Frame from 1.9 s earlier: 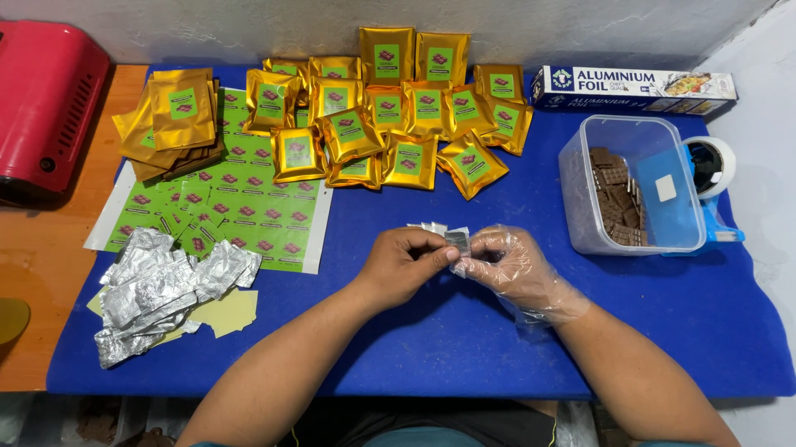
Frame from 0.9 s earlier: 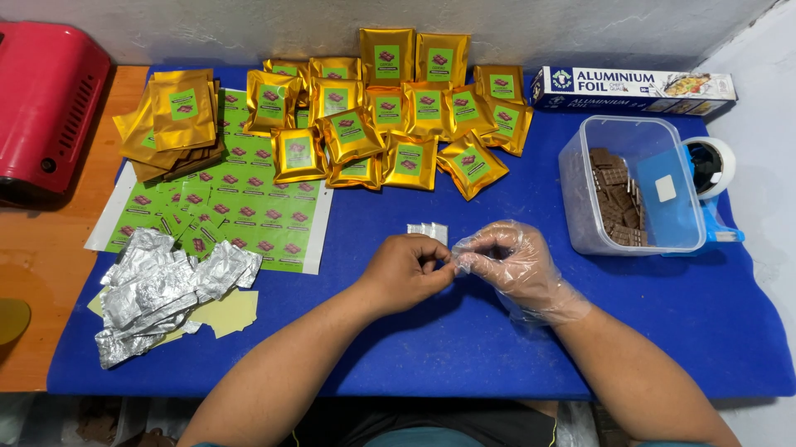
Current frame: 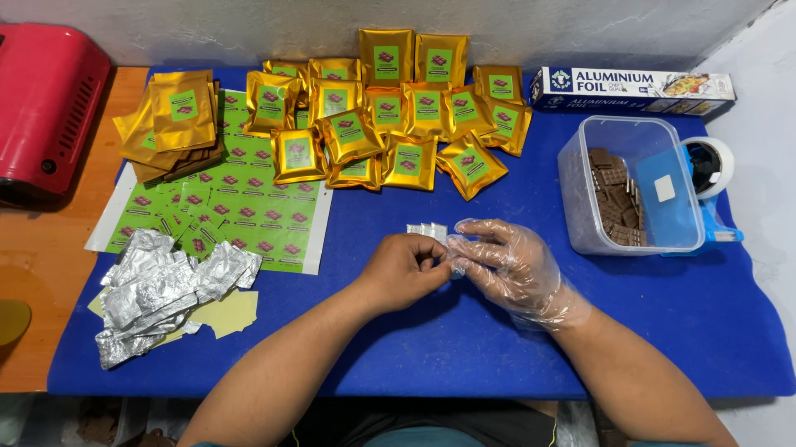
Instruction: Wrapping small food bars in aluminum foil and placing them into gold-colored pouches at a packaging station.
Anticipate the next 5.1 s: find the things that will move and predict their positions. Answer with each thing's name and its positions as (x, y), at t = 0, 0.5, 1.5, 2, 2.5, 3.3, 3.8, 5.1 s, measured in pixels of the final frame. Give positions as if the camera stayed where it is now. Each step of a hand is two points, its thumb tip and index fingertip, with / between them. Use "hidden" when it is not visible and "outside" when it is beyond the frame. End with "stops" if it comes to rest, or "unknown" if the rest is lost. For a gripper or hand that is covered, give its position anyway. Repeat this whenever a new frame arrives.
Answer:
small foil-wrapped bar: (456, 258) (457, 258) (458, 256) (455, 244) (445, 243) (452, 252) (459, 260) (461, 267)
left hand: (449, 267)/(443, 269) (450, 266)/(447, 267) (451, 260)/(449, 262) (453, 254)/(449, 254) (446, 243)/(446, 232) (452, 255)/(452, 247) (454, 274)/(454, 269) (456, 282)/(455, 278)
right hand: (459, 257)/(452, 246) (458, 255)/(452, 248) (456, 256)/(462, 255) (454, 260)/(466, 256) (457, 256)/(466, 255) (455, 266)/(463, 265) stops

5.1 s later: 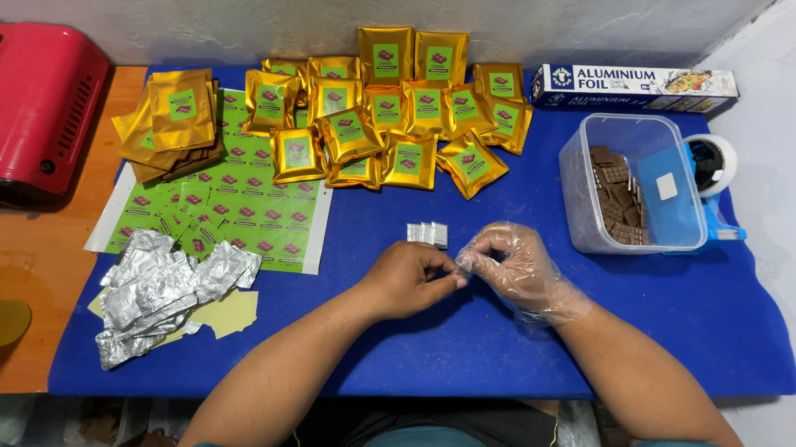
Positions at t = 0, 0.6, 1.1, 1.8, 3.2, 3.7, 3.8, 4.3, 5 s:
small foil-wrapped bar: (463, 266) (460, 262) (468, 263) (460, 249) (461, 249) (461, 256) (461, 256) (456, 263) (455, 244)
left hand: (457, 281)/(456, 277) (456, 275)/(456, 272) (458, 276)/(456, 274) (456, 267)/(453, 268) (456, 261)/(458, 257) (455, 261)/(457, 256) (455, 261)/(456, 258) (454, 268)/(450, 267) (450, 255)/(447, 254)
right hand: (457, 256)/(468, 265) (458, 254)/(464, 260) (465, 248)/(472, 263) (470, 258)/(466, 235) (458, 256)/(459, 234) (457, 253)/(459, 248) (455, 254)/(458, 247) (452, 262)/(454, 247) (468, 242)/(469, 238)

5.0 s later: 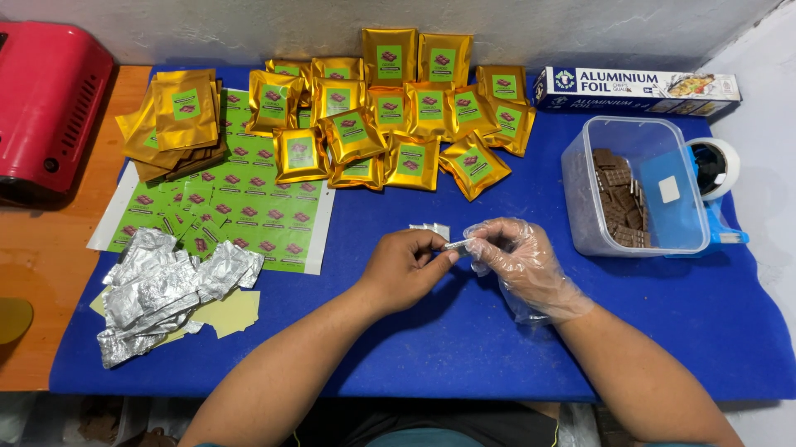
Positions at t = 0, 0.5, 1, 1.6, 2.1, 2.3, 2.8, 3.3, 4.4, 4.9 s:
left hand: (451, 256)/(449, 254) (439, 245)/(441, 253) (438, 243)/(442, 248) (406, 236)/(410, 218) (412, 247)/(412, 220) (413, 247)/(410, 220) (413, 252)/(409, 221) (414, 251)/(410, 221) (300, 264)/(287, 241) (235, 282)/(213, 274)
right hand: (469, 243)/(471, 239) (457, 255)/(456, 226) (456, 253)/(458, 230) (466, 246)/(473, 231) (455, 251)/(467, 240) (464, 253)/(459, 225) (460, 250)/(457, 226) (457, 252)/(452, 225) (459, 249)/(481, 246) (458, 245)/(481, 246)

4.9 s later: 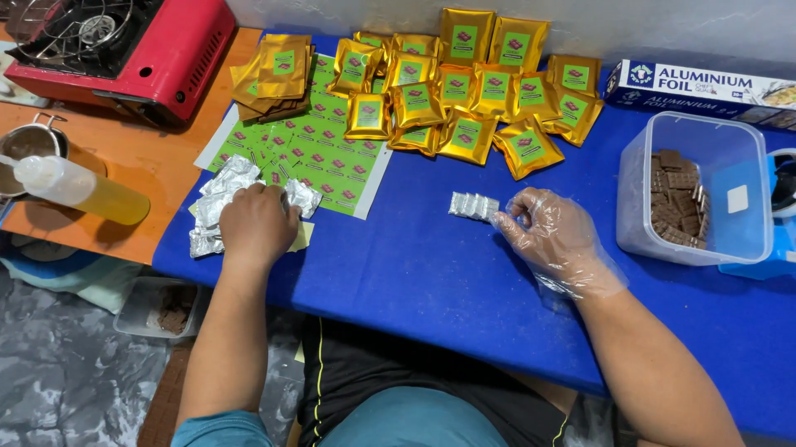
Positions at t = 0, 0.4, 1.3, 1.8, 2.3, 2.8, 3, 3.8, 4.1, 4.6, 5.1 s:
small aluminum foil sheet: hidden hidden hidden (307, 181) (498, 210) (494, 232) (494, 240) (492, 240) (492, 225) (484, 239) (481, 242)
left hand: (295, 211)/(279, 202) (300, 216)/(281, 203) (283, 213)/(282, 217) (297, 185)/(299, 188) (500, 209)/(494, 213) (484, 222)/(481, 222) (480, 231)/(472, 241) (473, 238)/(464, 250) (473, 227)/(467, 236) (470, 216)/(469, 223) (469, 216)/(466, 225)
right hand: (493, 212)/(515, 219) (495, 214)/(515, 218) (497, 212)/(514, 218) (498, 209)/(513, 215) (510, 216)/(515, 223) (507, 215)/(512, 236) (501, 215)/(504, 232) (506, 197)/(497, 224) (497, 222)/(496, 228) (486, 237)/(493, 247) (487, 265)/(504, 272)

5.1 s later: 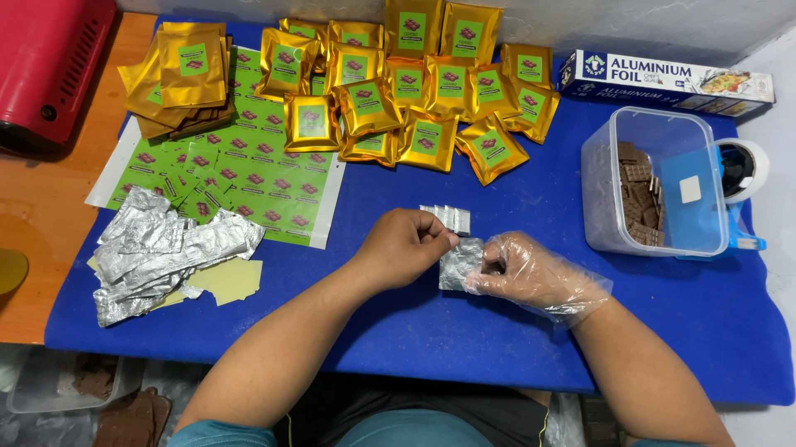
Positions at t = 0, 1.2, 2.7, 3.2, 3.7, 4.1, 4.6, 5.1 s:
small aluminum foil sheet: (461, 264) (461, 273) (453, 286) stops
left hand: (448, 240)/(445, 249) (452, 270)/(430, 275) (439, 270)/(418, 269) stops
right hand: (469, 287)/(487, 292) (474, 270)/(488, 269) (472, 262)/(485, 265) (664, 170)/(656, 161) (653, 199)/(665, 193) (659, 196)/(663, 200) (671, 199)/(671, 203) (683, 191)/(674, 197)

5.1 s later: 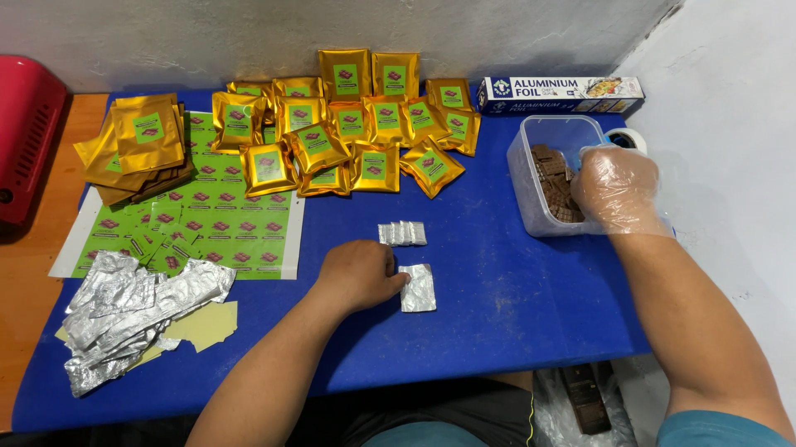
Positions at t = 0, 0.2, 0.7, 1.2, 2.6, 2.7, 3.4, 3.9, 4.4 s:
small brown chocolate bar: hidden hidden (556, 166) (542, 174) (421, 242) (415, 244) (416, 246) (419, 259) (419, 283)
left hand: (406, 277)/(386, 279) (405, 277)/(386, 279) (405, 277)/(386, 278) (401, 271)/(384, 276) (407, 237)/(408, 254) (405, 232)/(410, 250) (403, 239)/(403, 250) (409, 254)/(408, 263) (394, 257)/(388, 258)
right hand: (593, 175)/(589, 181) (590, 171)/(586, 172) (568, 175)/(571, 152) (551, 182)/(544, 171) (428, 247)/(434, 257) (420, 246)/(425, 255) (431, 251)/(428, 231) (424, 259)/(419, 249) (427, 290)/(418, 277)

